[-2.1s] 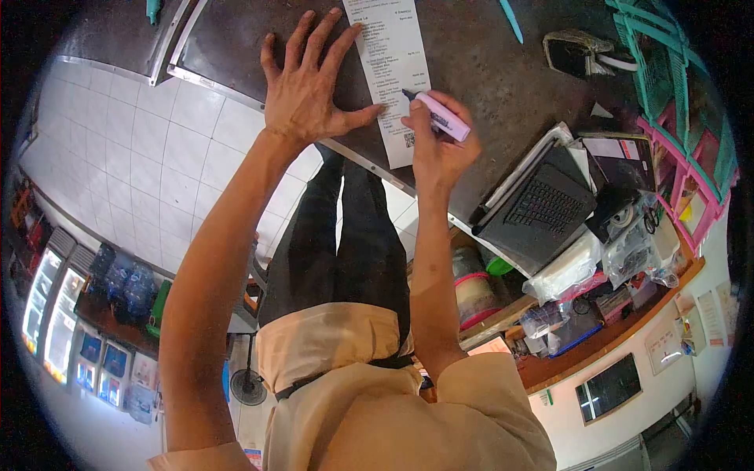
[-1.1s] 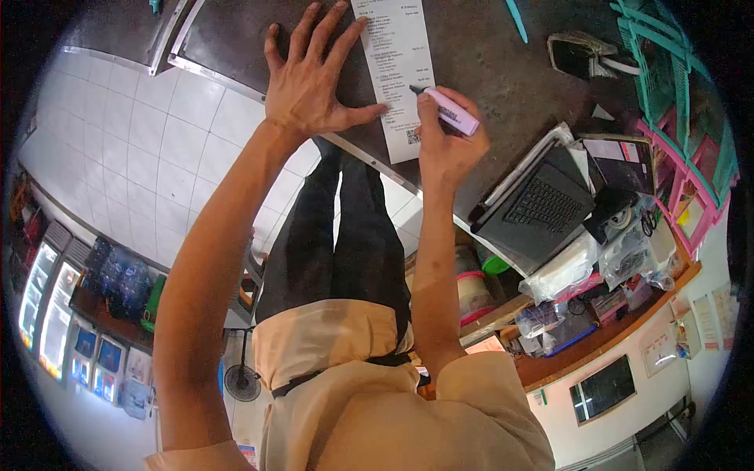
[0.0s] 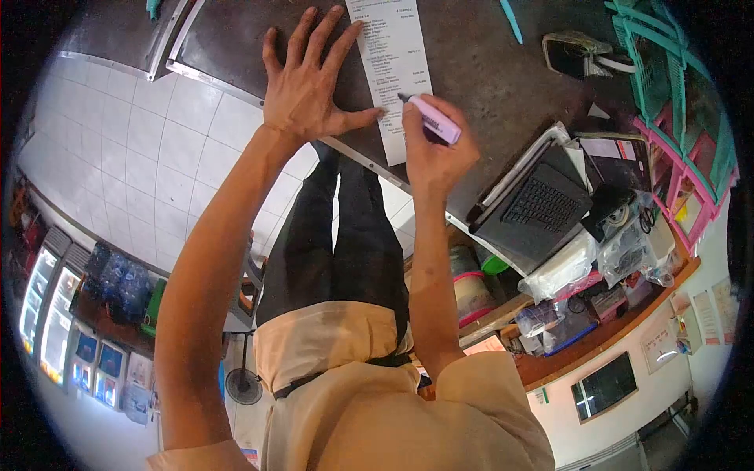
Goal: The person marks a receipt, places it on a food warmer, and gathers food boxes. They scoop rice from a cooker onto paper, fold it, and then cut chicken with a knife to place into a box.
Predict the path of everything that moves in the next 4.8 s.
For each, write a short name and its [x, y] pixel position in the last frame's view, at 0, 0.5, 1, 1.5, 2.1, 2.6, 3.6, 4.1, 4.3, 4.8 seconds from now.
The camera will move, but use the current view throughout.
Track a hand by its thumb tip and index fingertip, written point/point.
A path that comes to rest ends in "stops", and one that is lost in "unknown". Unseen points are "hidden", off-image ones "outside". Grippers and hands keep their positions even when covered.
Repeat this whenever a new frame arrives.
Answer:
white printed receipt: [392, 64] [393, 63] [388, 53] [359, 44] hidden hidden hidden hidden hidden hidden
lilac highlighter: [432, 119] [426, 120] [460, 28] outside hidden hidden hidden hidden hidden hidden
left hand: [384, 111]/[366, 23] [383, 113]/[368, 25] [380, 114]/[357, 22] [311, 62]/[243, 6] unknown
right hand: [410, 107]/[424, 99] [408, 109]/[422, 100] [437, 30]/[455, 21] outside unknown

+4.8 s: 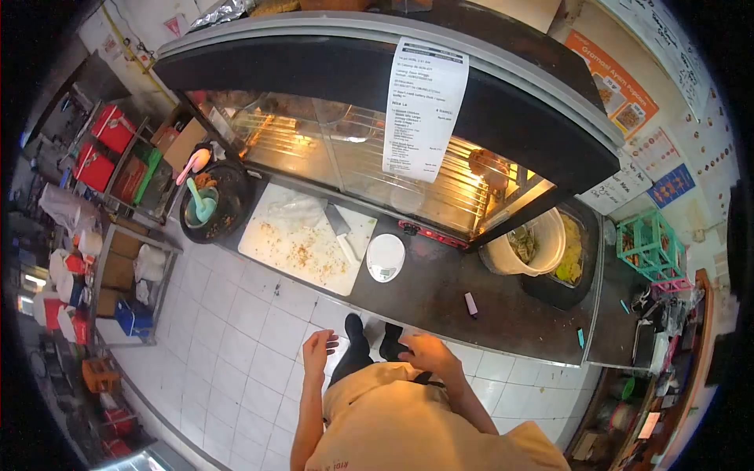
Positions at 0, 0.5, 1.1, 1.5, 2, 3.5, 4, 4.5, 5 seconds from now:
orange paper food box: hidden hidden hidden hidden hidden [56, 276] [64, 267] [60, 268] [43, 269]
left hand: [324, 332]/[332, 333] [345, 352]/[348, 353] [324, 367]/[327, 368] [279, 382]/[283, 382] [219, 360]/[224, 360] [101, 381]/[103, 380] [134, 394]/[138, 392] [116, 388]/[121, 387] [87, 358]/[89, 358]
right hand: [402, 355]/[402, 339] [446, 331]/[449, 318] [408, 359]/[413, 355] [308, 358]/[316, 351] [242, 367]/[250, 363] [56, 284]/[57, 281] [65, 279]/[65, 277] [59, 273]/[62, 273] [42, 274]/[43, 271]

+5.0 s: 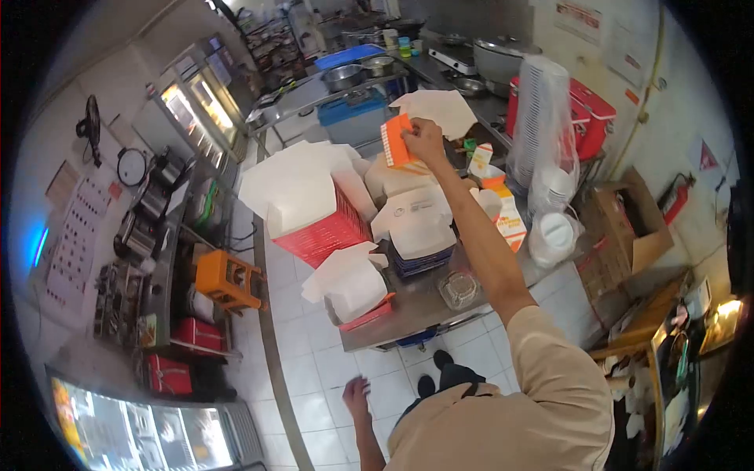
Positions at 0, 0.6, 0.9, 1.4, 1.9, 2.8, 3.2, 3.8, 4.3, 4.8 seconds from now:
orange paper food box: [418, 132] [526, 284] [596, 271] [610, 300] [617, 430] hidden hidden hidden hidden hidden
orange paper food box: hidden [456, 298] [414, 118] [405, 163] [407, 162] [410, 161] [410, 161] hidden hidden hidden
left hand: [359, 380]/[361, 377] [458, 335]/[448, 271] [420, 151]/[391, 104] [391, 185]/[383, 165] [574, 322]/[574, 315] [523, 454]/[521, 445] outside [202, 344]/[203, 341] [179, 236]/[182, 237] [182, 195]/[184, 196]
right hand: [401, 132]/[407, 131] [558, 270]/[557, 272] [610, 261]/[610, 267] [620, 293]/[619, 292] [608, 424]/[610, 425] [508, 440]/[504, 430] [429, 424]/[431, 420] [218, 299]/[220, 299] [236, 233]/[240, 235] [171, 157]/[172, 156]

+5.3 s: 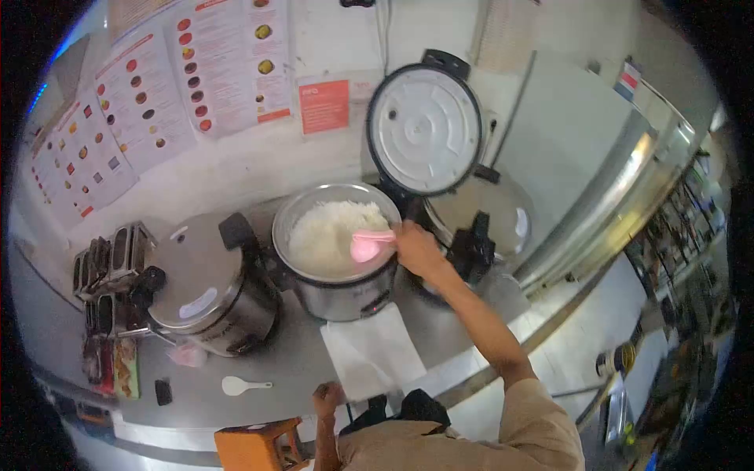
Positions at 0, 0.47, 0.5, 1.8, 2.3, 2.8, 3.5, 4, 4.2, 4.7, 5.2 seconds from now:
pink rice scoop: [372, 243] [450, 72] [445, 71] [330, 201] [339, 204] [339, 204] [339, 204] [339, 204] [339, 204] [339, 204] hidden
rice cooker lid: [425, 128] [426, 129] [426, 129] [340, 232] [340, 232] [340, 232] [340, 232] [340, 232] [340, 232] [340, 232] hidden
white wrapping paper sheet: [372, 351] [372, 351] [372, 351] [372, 351] [372, 351] [372, 351] [399, 346] [340, 428] outside outside outside
left hand: [333, 384]/[333, 383] [350, 400]/[350, 399] [355, 401]/[354, 399] [347, 347]/[342, 341] [334, 376]/[330, 375] [357, 378]/[338, 374] [376, 351]/[373, 352] [331, 460]/[323, 461] outside outside unknown
right hand: [397, 245]/[399, 232] [476, 108]/[474, 101] [472, 105]/[470, 100] [362, 209]/[367, 193] [429, 254]/[352, 304] [404, 317]/[398, 300] [425, 331]/[427, 331] [341, 400]/[340, 393] [301, 449]/[292, 437] outside outside

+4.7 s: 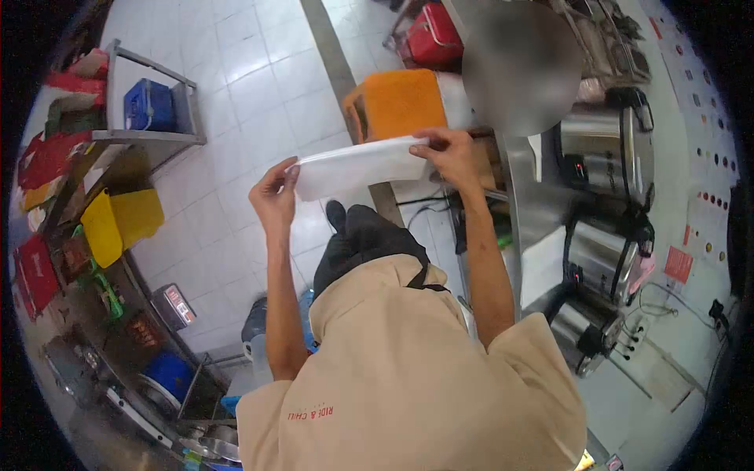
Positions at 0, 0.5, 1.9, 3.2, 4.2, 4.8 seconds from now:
white wrapping paper sheet: [360, 167] [263, 30] hidden hidden hidden hidden
left hand: [295, 170]/[294, 162] [202, 27]/[203, 34] unknown
right hand: [414, 153]/[418, 138] outside unknown

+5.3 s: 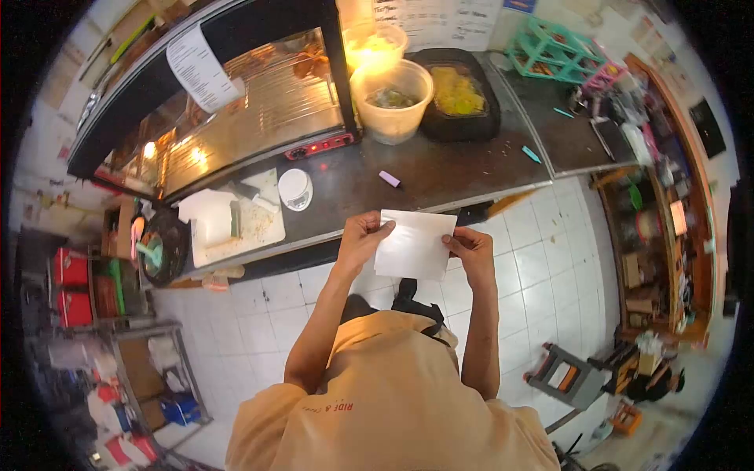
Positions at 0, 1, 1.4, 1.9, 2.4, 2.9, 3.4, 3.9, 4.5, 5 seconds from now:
white wrapping paper sheet: [415, 244] [381, 217] [376, 199] [349, 203] [365, 202] [365, 213] [358, 214] [362, 253] [261, 244] [192, 235]
left hand: [393, 223]/[382, 235] [354, 201]/[353, 203] [365, 207]/[377, 206] [353, 209]/[355, 198] [366, 215]/[358, 198] [354, 221]/[352, 210] [353, 229]/[347, 216] [342, 257]/[317, 220] [235, 251]/[226, 237] [184, 241]/[188, 233]
right hand: [445, 237]/[444, 232] [415, 201]/[414, 198] [406, 201]/[408, 196] [404, 204]/[393, 198] [377, 230]/[370, 224] [389, 228]/[380, 220] [402, 234]/[396, 221] [392, 263]/[366, 248] [281, 243]/[281, 236] [198, 237]/[202, 232]

